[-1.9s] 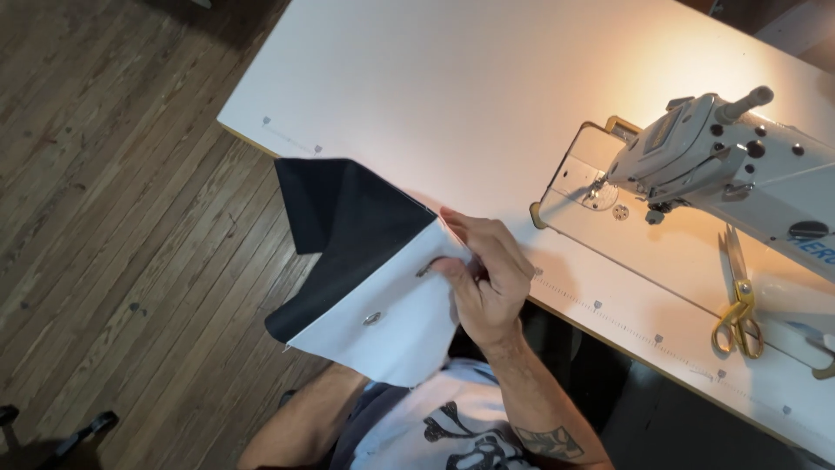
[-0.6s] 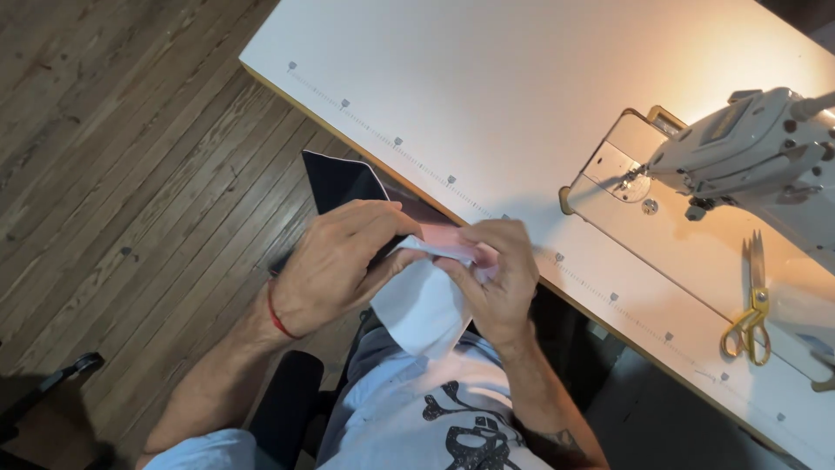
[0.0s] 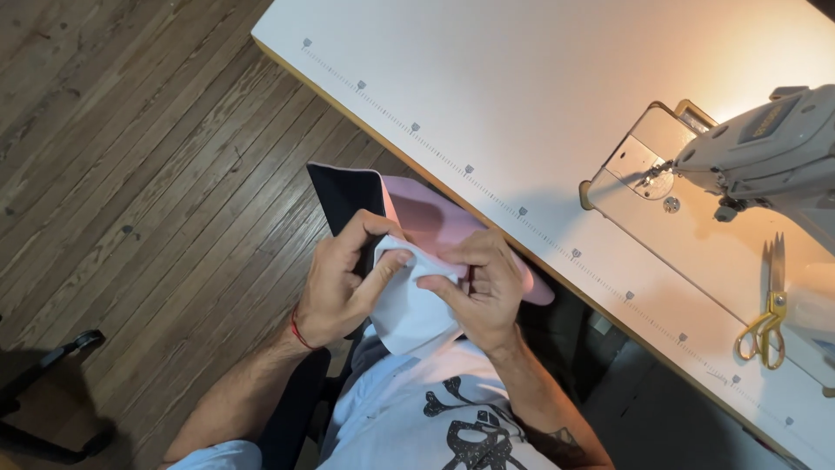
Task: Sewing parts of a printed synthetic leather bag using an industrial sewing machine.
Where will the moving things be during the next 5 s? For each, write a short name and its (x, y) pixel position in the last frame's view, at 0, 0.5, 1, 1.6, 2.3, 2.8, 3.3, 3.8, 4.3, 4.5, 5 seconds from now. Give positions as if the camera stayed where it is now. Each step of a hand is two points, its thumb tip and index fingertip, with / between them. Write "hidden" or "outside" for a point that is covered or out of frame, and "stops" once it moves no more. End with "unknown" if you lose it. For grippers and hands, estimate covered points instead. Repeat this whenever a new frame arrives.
black, white and pink synthetic leather bag piece: (417, 251) (406, 258) (405, 258) (410, 253) (414, 248) (413, 250) (409, 247) (403, 239) (386, 245) (400, 252) (481, 291)
left hand: (406, 256)/(399, 236) (406, 301)/(412, 258) (406, 277)/(391, 250) (418, 293)/(410, 270) (412, 279)/(412, 259) (422, 283)/(414, 261) (386, 247)/(376, 235) (345, 211)/(341, 201) (278, 203)/(276, 198) (294, 217)/(294, 211) (374, 281)/(394, 252)
right hand: (421, 285)/(446, 260) (430, 299)/(443, 268) (425, 274)/(433, 255) (441, 276)/(448, 269) (436, 276)/(447, 264) (436, 279)/(444, 268) (456, 276)/(456, 253) (473, 244)/(493, 226) (503, 318)/(491, 315) (483, 308)/(474, 305) (455, 306)/(448, 300)

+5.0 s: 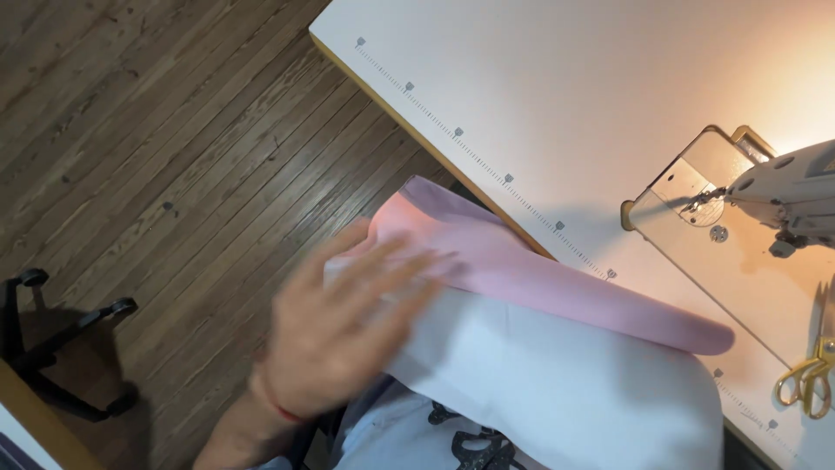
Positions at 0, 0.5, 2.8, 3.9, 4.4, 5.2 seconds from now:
black, white and pink synthetic leather bag piece: (502, 307) (506, 314) (440, 347) (406, 293) (391, 284) (397, 291)
left hand: (413, 299)/(438, 274) (471, 326)/(459, 263) (467, 315)/(481, 263) (396, 295)/(374, 281) (403, 283)/(369, 288) (403, 309)/(378, 289)
right hand: (468, 314)/(462, 307) (468, 331)/(462, 323) unknown

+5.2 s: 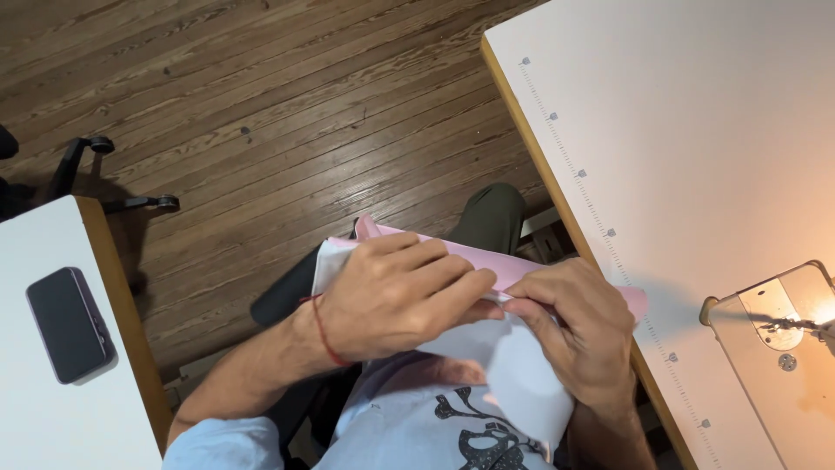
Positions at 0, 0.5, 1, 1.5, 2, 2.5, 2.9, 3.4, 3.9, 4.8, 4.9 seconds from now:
black, white and pink synthetic leather bag piece: (489, 287) (490, 288) (488, 286) (488, 287) (488, 282) (494, 272) (532, 198) (650, 213) (678, 222) (680, 245) (678, 243)
left hand: (495, 312)/(477, 281) (478, 306)/(473, 284) (478, 300)/(464, 280) (474, 295)/(461, 281) (447, 278)/(438, 239) (437, 211)/(436, 191) outside (792, 327)/(811, 317) (822, 350)/outside outside outside
right hand: (502, 302)/(517, 287) (497, 305)/(507, 286) (509, 300)/(514, 282) (510, 302)/(515, 282) (536, 299)/(543, 277) (544, 290)/(558, 270) (724, 338)/(726, 320) (664, 365)/(736, 370) (658, 371)/(729, 359) (652, 368)/(713, 352) (651, 370)/(713, 353)

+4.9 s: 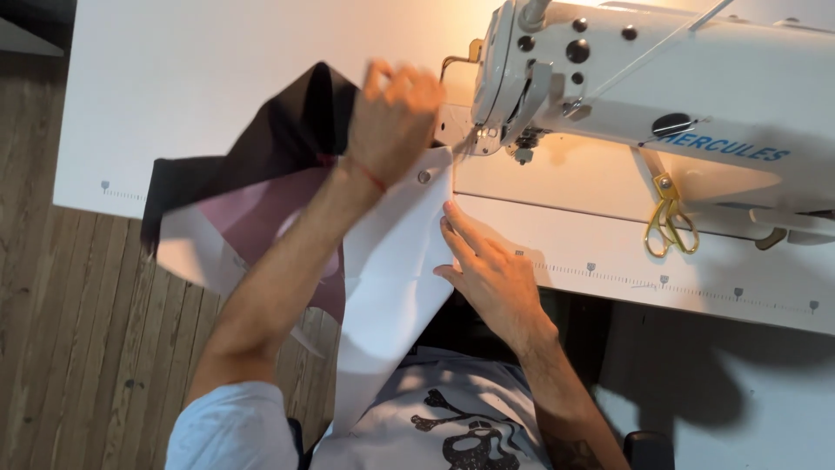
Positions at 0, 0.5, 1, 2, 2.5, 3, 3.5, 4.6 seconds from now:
black, white and pink synthetic leather bag piece: (326, 209) (331, 208) (335, 206) (342, 194) (341, 186) (340, 183) (335, 180) (334, 168)
left hand: (423, 104)/(428, 99) (448, 97)/(446, 65) (438, 190)/(451, 160) (455, 175)/(462, 145) (456, 170)/(461, 141) (455, 171)/(459, 141) (454, 181)/(470, 164) (452, 194)/(463, 170)
right hand: (440, 276)/(447, 226) (443, 274)/(453, 224) (451, 262)/(457, 219) (462, 245)/(473, 202) (459, 240)/(471, 199) (459, 239)/(470, 197) (455, 240)/(468, 197) (681, 235)/(752, 216)

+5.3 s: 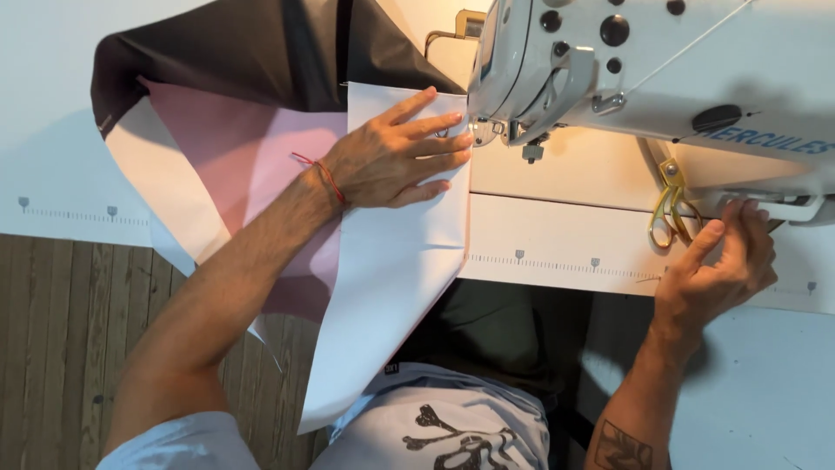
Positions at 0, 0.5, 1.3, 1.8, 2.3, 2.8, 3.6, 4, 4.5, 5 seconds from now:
black, white and pink synthetic leather bag piece: (307, 163) (302, 164) (299, 148) (305, 145) (330, 164) (328, 163) (324, 165) (322, 166) (313, 171) (311, 168)
left hand: (450, 189)/(461, 160) (451, 192)/(460, 164) (450, 171)/(462, 145) (451, 169)/(460, 139) (338, 260)/(334, 250) (389, 309)/(401, 292) (410, 274)/(424, 240) (295, 208)/(309, 210) (443, 221)/(455, 191) (445, 208)/(460, 188)
right hand: (717, 233)/(726, 213) (707, 226)/(772, 205) (709, 224)/(783, 204) (709, 241)/(771, 220) (425, 337)/(428, 305) (417, 316)/(404, 319) (459, 284)/(459, 238) (459, 278)/(462, 243) (453, 275)/(457, 245) (451, 275)/(459, 244)

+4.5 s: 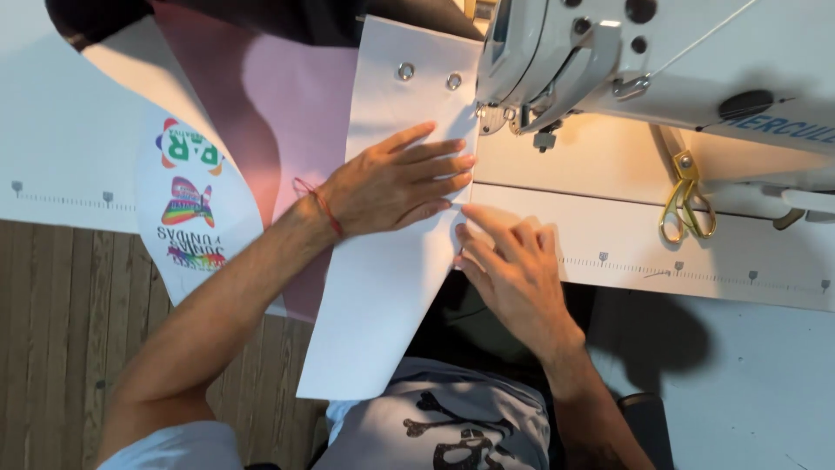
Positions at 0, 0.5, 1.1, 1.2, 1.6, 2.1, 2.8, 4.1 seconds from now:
black, white and pink synthetic leather bag piece: (313, 150) (311, 147) (312, 131) (313, 129) (317, 121) (317, 106) (320, 88) (334, 130)
left hand: (449, 207)/(462, 176) (452, 195)/(468, 173) (450, 175)/(469, 156) (452, 174)/(470, 154) (457, 161)/(474, 143) (458, 146)/(470, 130) (459, 121)/(468, 109) (423, 250)/(438, 230)
right hand: (457, 265)/(463, 234) (455, 264)/(465, 233) (453, 248)/(466, 215) (454, 246)/(466, 213) (455, 234)/(470, 202) (455, 222)/(470, 189) (459, 201)/(475, 170) (472, 265)/(479, 234)

